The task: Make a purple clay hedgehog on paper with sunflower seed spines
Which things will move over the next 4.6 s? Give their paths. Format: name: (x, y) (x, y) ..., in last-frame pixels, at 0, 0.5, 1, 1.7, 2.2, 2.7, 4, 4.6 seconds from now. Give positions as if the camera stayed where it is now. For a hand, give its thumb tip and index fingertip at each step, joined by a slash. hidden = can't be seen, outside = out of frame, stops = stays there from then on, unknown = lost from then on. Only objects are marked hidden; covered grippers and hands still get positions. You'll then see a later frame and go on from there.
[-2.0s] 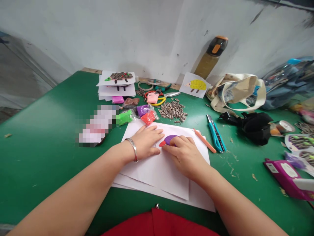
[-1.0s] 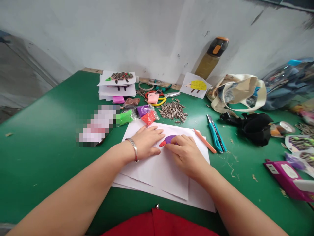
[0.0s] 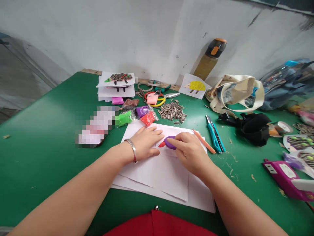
right hand: (176, 146)/(165, 145) (171, 150)/(161, 147) (170, 151)/(161, 148) (173, 149)/(164, 145) (178, 147)/(166, 145) (183, 138)/(177, 136) (169, 147)/(164, 149) (169, 145)/(165, 148)

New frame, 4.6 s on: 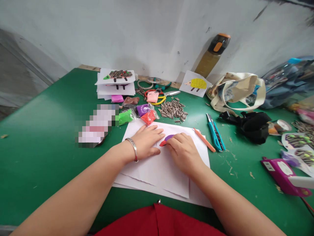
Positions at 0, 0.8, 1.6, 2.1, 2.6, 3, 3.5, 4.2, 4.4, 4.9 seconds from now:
left hand: (160, 151)/(164, 141) (160, 151)/(164, 141) (159, 152)/(163, 141) (160, 151)/(163, 141) (159, 151)/(163, 142) (158, 150)/(166, 140) (159, 151)/(166, 138) (162, 147)/(164, 141) (163, 145)/(164, 141) (165, 144)/(163, 140)
right hand: (170, 144)/(166, 147) (169, 144)/(165, 146) (170, 143)/(167, 146) (169, 145)/(164, 147) (167, 139)/(163, 144) (168, 138)/(163, 143) (169, 138)/(164, 144) (175, 136)/(169, 140) stops

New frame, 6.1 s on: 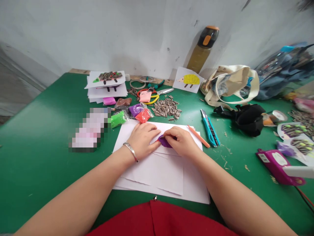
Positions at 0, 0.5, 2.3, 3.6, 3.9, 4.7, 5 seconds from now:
paper card with purple clay hedgehog: (166, 142) (164, 142) (169, 142) (158, 140) stops
left hand: (161, 142)/(161, 136) (159, 140)/(159, 136) (159, 141)/(159, 136) (153, 141)/(156, 140) (153, 142)/(156, 140) (153, 142)/(155, 141) (151, 142)/(155, 141)

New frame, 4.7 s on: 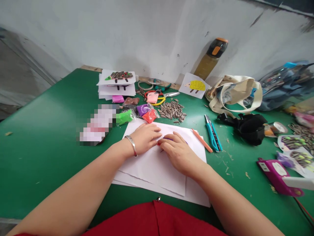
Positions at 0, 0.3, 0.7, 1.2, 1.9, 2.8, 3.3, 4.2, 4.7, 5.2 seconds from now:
right hand: (166, 148)/(160, 151) (169, 141)/(165, 145) (165, 144)/(165, 150) (166, 145)/(164, 148) (167, 144)/(164, 148) (164, 144)/(162, 148) (170, 140)/(167, 144) (163, 146)/(163, 152) stops

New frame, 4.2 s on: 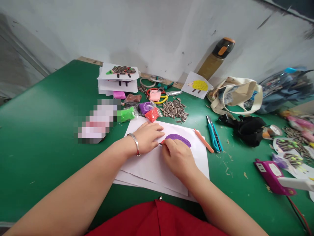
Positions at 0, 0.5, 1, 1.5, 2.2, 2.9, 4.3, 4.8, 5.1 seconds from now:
sunflower seed: (161, 144) (161, 145) (164, 145) (166, 144) hidden hidden (174, 132) stops
left hand: (158, 143)/(165, 137) (158, 143)/(164, 138) (158, 143)/(164, 139) (158, 143)/(164, 139) (162, 145)/(165, 139) (162, 145)/(163, 140) (162, 144)/(164, 139) (162, 148)/(166, 143) (163, 150)/(166, 144)
right hand: (167, 145)/(166, 152) (167, 145)/(166, 152) (169, 146)/(168, 152) (171, 146)/(171, 151) (173, 141)/(168, 145) (171, 141)/(167, 145) (180, 132)/(176, 136) stops

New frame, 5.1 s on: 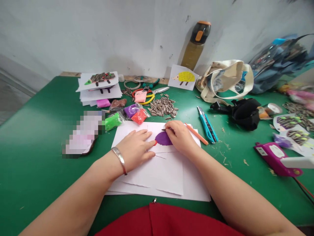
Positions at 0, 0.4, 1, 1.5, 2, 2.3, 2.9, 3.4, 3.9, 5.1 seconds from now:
sunflower seed: (164, 130) (164, 129) (174, 132) (174, 132) (172, 132) (172, 132) stops
left hand: (153, 152)/(156, 145) (151, 154)/(154, 145) (151, 145)/(151, 142) (153, 141)/(153, 142) (151, 136)/(152, 141) (151, 138)/(151, 139) (151, 140)/(150, 144) (153, 141)/(151, 143) stops
right hand: (169, 129)/(166, 133) (170, 128)/(166, 131) (176, 132)/(173, 132) (175, 132)/(173, 133) (175, 132)/(172, 133) stops

